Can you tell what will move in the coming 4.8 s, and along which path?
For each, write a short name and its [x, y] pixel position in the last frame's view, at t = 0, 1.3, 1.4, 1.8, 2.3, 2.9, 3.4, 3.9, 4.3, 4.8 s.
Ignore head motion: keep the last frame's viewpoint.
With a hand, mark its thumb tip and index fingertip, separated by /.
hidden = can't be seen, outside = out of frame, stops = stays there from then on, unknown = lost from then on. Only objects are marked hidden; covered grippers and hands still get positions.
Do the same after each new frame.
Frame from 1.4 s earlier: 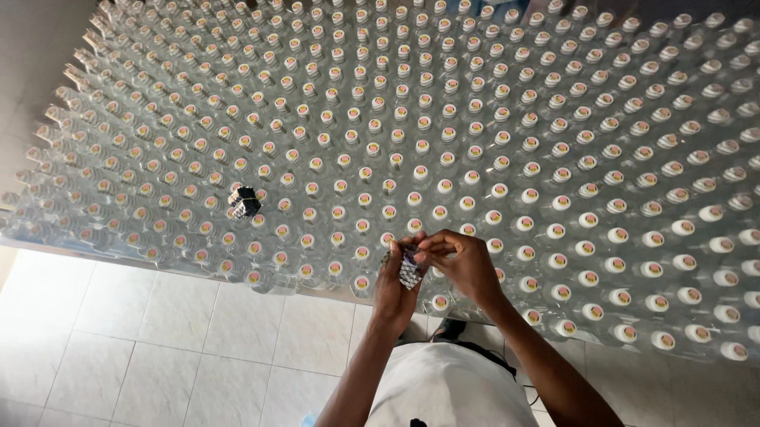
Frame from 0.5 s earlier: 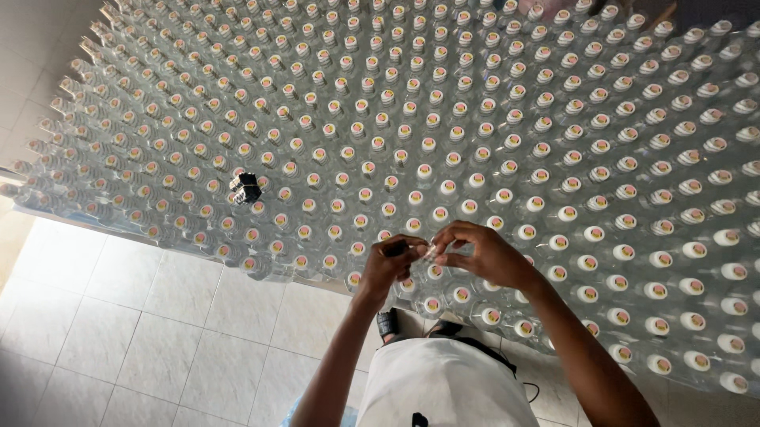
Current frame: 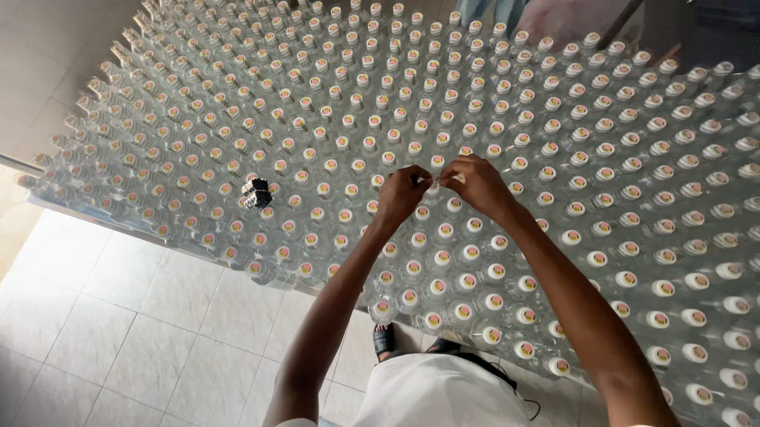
stack of printed plastic seal sleeves: [417, 180] [393, 211] [393, 214] [395, 242] [400, 235] [406, 239] [410, 201] hidden hidden hidden
clear plastic seal sleeve: hidden hidden hidden hidden [410, 228] [432, 240] [437, 201] [422, 200] stops
left hand: [430, 183]/[430, 178] [384, 182]/[404, 175] [379, 187]/[399, 177] [384, 208]/[405, 203] [392, 213]/[402, 224] [434, 240]/[432, 240] [432, 197]/[431, 196] [414, 200]/[415, 196] [412, 201]/[414, 200] [408, 201]/[413, 197]
right hand: [440, 183]/[443, 181] [424, 192]/[422, 172] [405, 204]/[403, 191] [395, 228]/[396, 219] [409, 233]/[415, 219] [434, 245]/[435, 233] [447, 208]/[446, 205] [428, 199]/[432, 196] [427, 202]/[430, 200] [422, 218]/[416, 196]

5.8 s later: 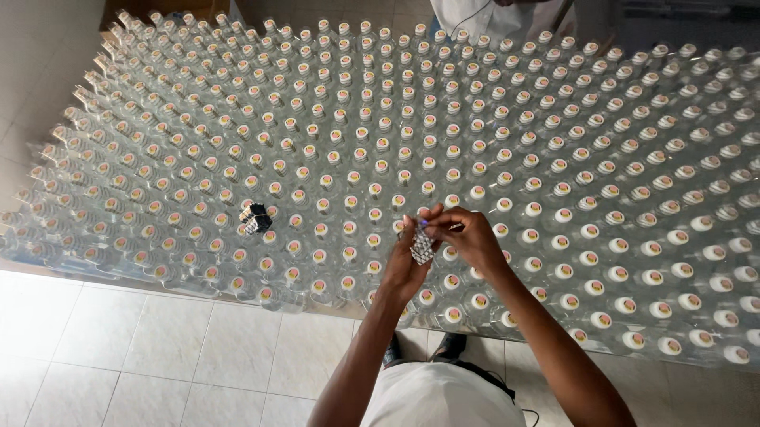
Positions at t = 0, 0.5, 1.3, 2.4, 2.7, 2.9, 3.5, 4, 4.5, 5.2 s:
stack of printed plastic seal sleeves: [422, 247] [436, 227] hidden [402, 226] [383, 237] [378, 243] [368, 267] [398, 262] [435, 263] [473, 226]
clear plastic seal sleeve: hidden [456, 211] [455, 192] hidden hidden hidden hidden hidden hidden hidden
left hand: [407, 217]/[430, 210] [457, 213]/[459, 217] [448, 193]/[447, 192] [420, 223]/[424, 218] [404, 235]/[407, 231] [397, 240]/[401, 236] [375, 238]/[389, 234] [391, 230]/[410, 221] [423, 234]/[446, 232] [499, 221]/[496, 219]
right hand: [423, 231]/[425, 223] [468, 205]/[465, 202] [468, 192]/[470, 190] [454, 215]/[446, 201] [445, 217]/[442, 203] [446, 212]/[440, 204] [428, 224]/[415, 209] [399, 252]/[404, 242] [443, 248]/[444, 239] [514, 224]/[515, 215]

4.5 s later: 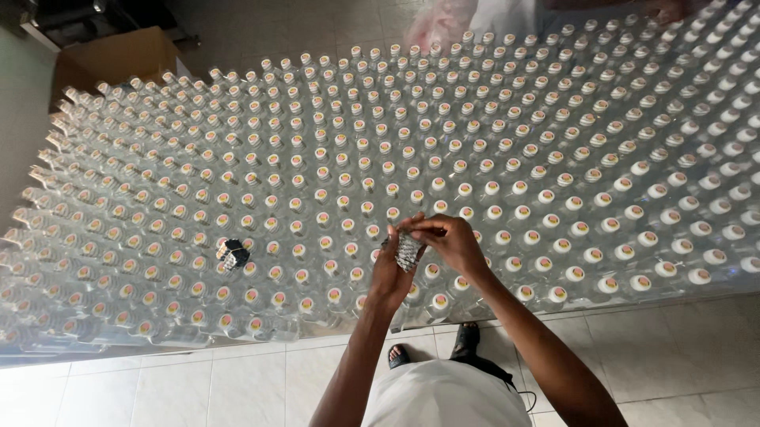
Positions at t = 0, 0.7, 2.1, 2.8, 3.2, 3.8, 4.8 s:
stack of printed plastic seal sleeves: [407, 250] [437, 211] hidden [386, 267] [383, 289] [394, 301] [378, 230]
clear plastic seal sleeve: hidden [464, 198] [431, 176] hidden hidden hidden hidden
clear plastic seal sleeve: hidden hidden hidden hidden hidden [404, 283] [401, 216]
left hand: [390, 226]/[411, 219] [459, 201]/[456, 200] [428, 185]/[423, 169] [378, 244]/[389, 236] [363, 261]/[377, 248] [383, 275]/[398, 276] [396, 220]/[396, 218]
right hand: [412, 235]/[411, 227] [471, 198]/[470, 190] [440, 188]/[430, 171] [441, 193]/[430, 177] [373, 274]/[373, 266] [405, 275]/[402, 274] [411, 221]/[414, 219]

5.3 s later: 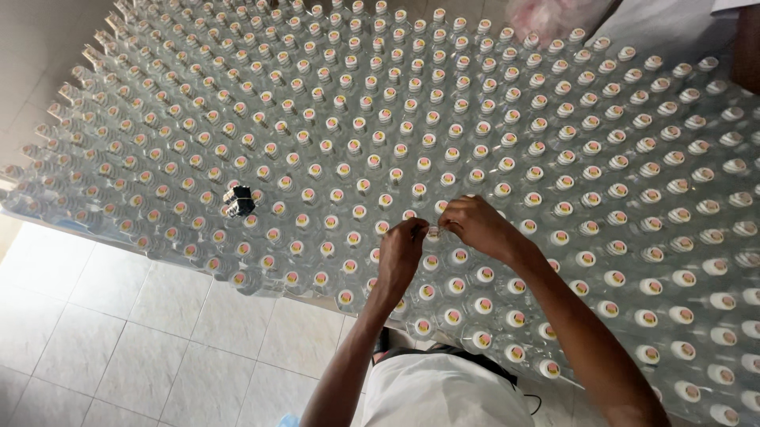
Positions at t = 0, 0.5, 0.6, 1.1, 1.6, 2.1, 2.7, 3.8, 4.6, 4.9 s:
stack of printed plastic seal sleeves: hidden hidden hidden [371, 264] [365, 289] [368, 297] [392, 296] hidden [360, 247] [355, 272]
clear plastic seal sleeve: hidden hidden hidden hidden hidden [381, 283] [418, 288] [407, 238] [407, 241] hidden
left hand: [425, 229]/[428, 226] [426, 237]/[434, 232] [427, 237]/[433, 230] [367, 229]/[387, 231] [352, 253]/[374, 244] [371, 269]/[383, 282] [418, 289]/[419, 286] [400, 235]/[403, 232] [383, 240]/[386, 234] [343, 241]/[362, 236]
right hand: [443, 228]/[446, 229] [441, 241]/[436, 235] [442, 243]/[433, 226] [426, 239]/[422, 223] [367, 277]/[369, 262] [385, 289]/[385, 279] [417, 293]/[419, 291] [411, 235]/[416, 237] [412, 251]/[407, 240] [392, 254]/[390, 245]

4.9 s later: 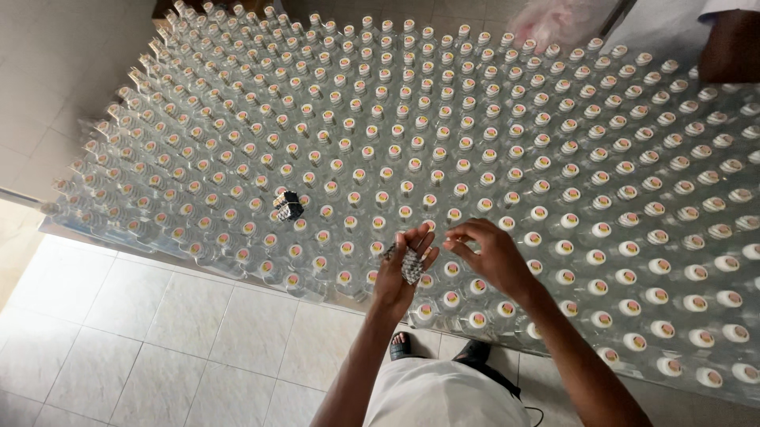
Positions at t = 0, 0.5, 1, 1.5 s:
stack of printed plastic seal sleeves: [412, 266] [422, 287] [438, 299] [427, 272]
clear plastic seal sleeve: hidden [436, 274] [462, 286] [461, 267]
left hand: [399, 236]/[417, 231] [412, 254]/[428, 260] [462, 290]/[463, 284] [455, 268]/[453, 267]
right hand: [448, 247]/[446, 238] [436, 266]/[438, 262] [466, 289]/[464, 288] [472, 279]/[470, 273]

